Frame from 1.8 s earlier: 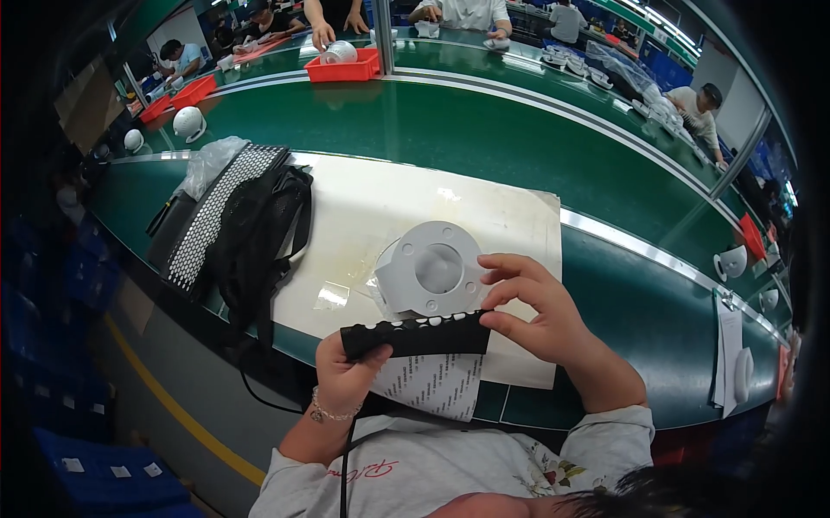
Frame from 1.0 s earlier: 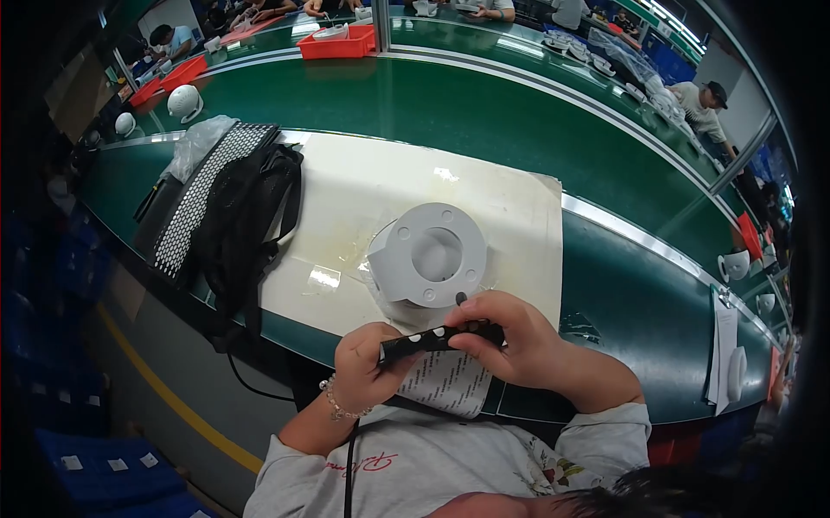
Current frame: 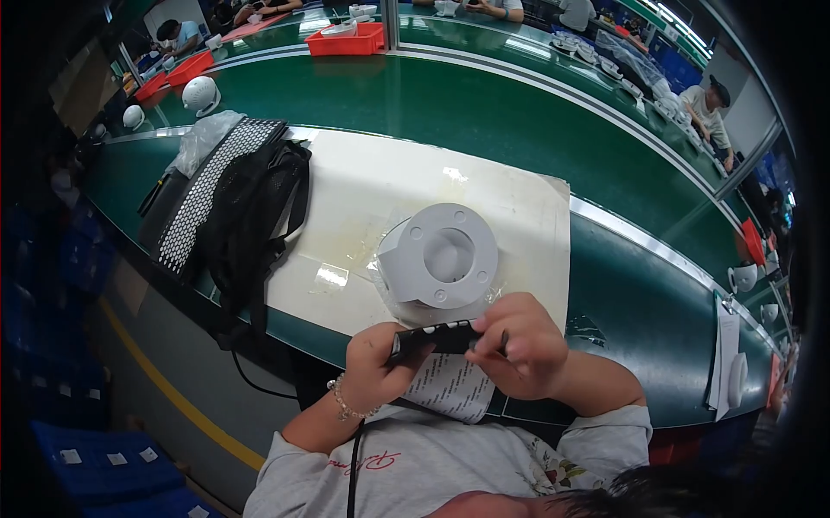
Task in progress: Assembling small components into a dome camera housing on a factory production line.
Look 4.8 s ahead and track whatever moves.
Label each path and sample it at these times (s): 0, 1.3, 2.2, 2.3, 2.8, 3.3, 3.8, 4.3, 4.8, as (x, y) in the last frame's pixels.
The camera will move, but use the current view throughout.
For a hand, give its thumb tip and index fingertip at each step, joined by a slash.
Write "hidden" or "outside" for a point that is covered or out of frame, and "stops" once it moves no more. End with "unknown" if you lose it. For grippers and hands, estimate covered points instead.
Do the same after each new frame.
black adhesive pad sheet with printed backing: (441, 351) (458, 353) (449, 357) (444, 356) (446, 358) (436, 380) (457, 352) stops
white dome housing with ring base: (438, 258) (440, 264) (422, 263) (435, 265) (438, 265) (445, 264) stops
small black round pad: hidden (463, 219) (432, 220) (438, 221) (462, 224) (480, 226) (473, 228) stops
small black round pad: hidden (455, 186) (421, 240) (433, 250) (434, 241) (439, 245) (430, 247) stops
small black round pad: (504, 341) (484, 166) (465, 254) (463, 263) (452, 304) (453, 306) stops
right hand: (470, 351)/(490, 348) (483, 236)/(474, 169) (452, 275)/(436, 234) (454, 285)/(448, 247) (458, 310)/(462, 304) (436, 355)/(438, 333) (496, 289)/(496, 286) (494, 291)/(492, 285) (500, 283)/(488, 263)

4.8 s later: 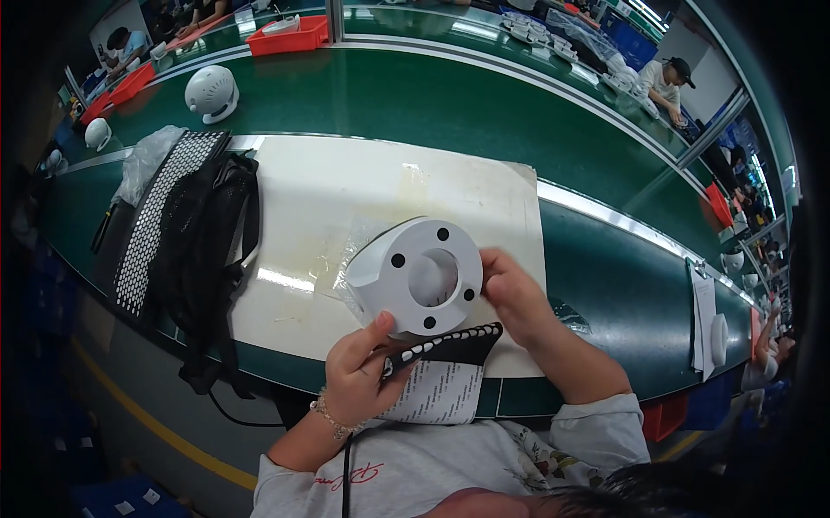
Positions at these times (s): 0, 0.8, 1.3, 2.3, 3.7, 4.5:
black adhesive pad sheet with printed backing: (441, 360) (439, 361) (427, 358) (391, 421) (420, 412) (411, 326)
white dome housing with ring base: (416, 275) (609, 159) (737, 253) stops
left hand: (404, 361)/(398, 349) (409, 358)/(404, 345) (391, 351)/(387, 336) (296, 328)/(292, 313) (340, 338)/(335, 327) (359, 354)/(358, 341)
right hand: (480, 288)/(464, 266) (573, 181)/(571, 173) (475, 195)/(469, 186) (617, 289)/(583, 275) outside unknown

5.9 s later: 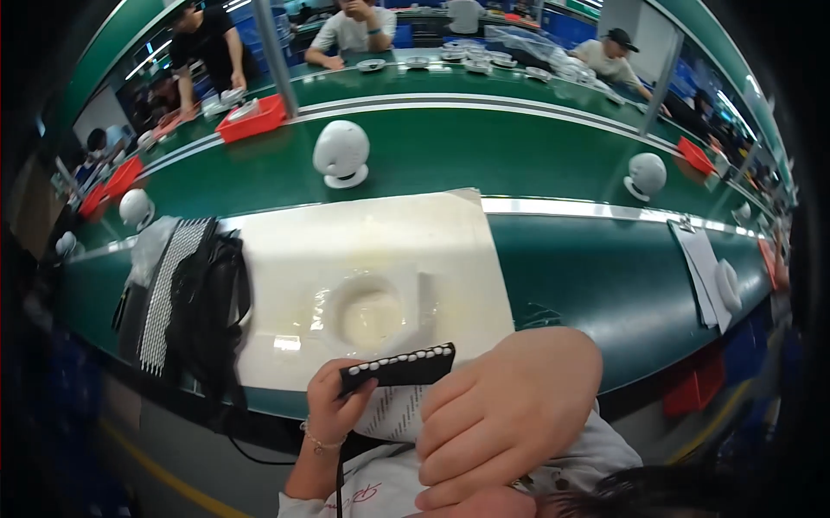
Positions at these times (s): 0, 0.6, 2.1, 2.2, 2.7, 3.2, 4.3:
black adhesive pad sheet with printed backing: (397, 377) (355, 379) (392, 379) (397, 379) (393, 382) (397, 385) (387, 384)
white dome housing with ring base: (341, 153) (341, 153) (341, 153) (341, 153) (418, 141) (339, 257) (359, 318)
left hand: (365, 383)/(360, 369) (364, 384)/(358, 369) (367, 382)/(357, 370) (369, 381)/(360, 369) (371, 381)/(360, 367) (371, 383)/(363, 371) (359, 389)/(346, 386)
right hand: (489, 475)/(474, 465) (479, 483)/(407, 498) (369, 200)/(359, 198) (383, 199)/(380, 189) (407, 183)/(418, 167) (402, 212)/(402, 212) (434, 364)/(432, 332)

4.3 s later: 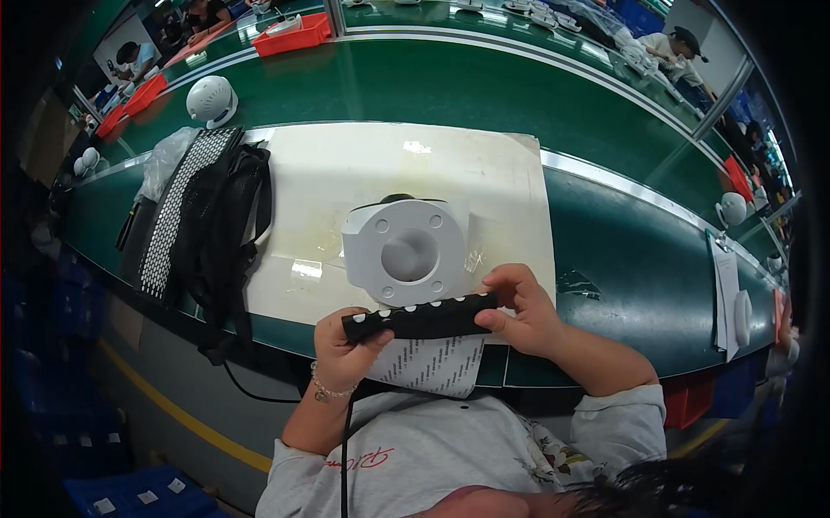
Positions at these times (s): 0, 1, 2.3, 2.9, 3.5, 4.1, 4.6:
black adhesive pad sheet with printed backing: (423, 330) (421, 335) (431, 329) (440, 334) (433, 333) stops
small black round pad: hidden hidden (451, 224) (445, 216) (461, 215) stops
small black round pad: hidden hidden (469, 182) (454, 177) (443, 170) (401, 223) (398, 220)
small black round pad: hidden (468, 322) (504, 165) (498, 150) (491, 163) (426, 129) (430, 181)
left hand: (389, 330)/(374, 324) (400, 334)/(386, 332) (405, 326)/(389, 314) (415, 333)/(404, 319) stops
right hand: (479, 318)/(484, 281) (465, 326)/(470, 322) (469, 242)/(494, 182) (469, 226)/(490, 152) (462, 260)/(473, 161) (413, 228)/(414, 154) (431, 245)/(423, 177)

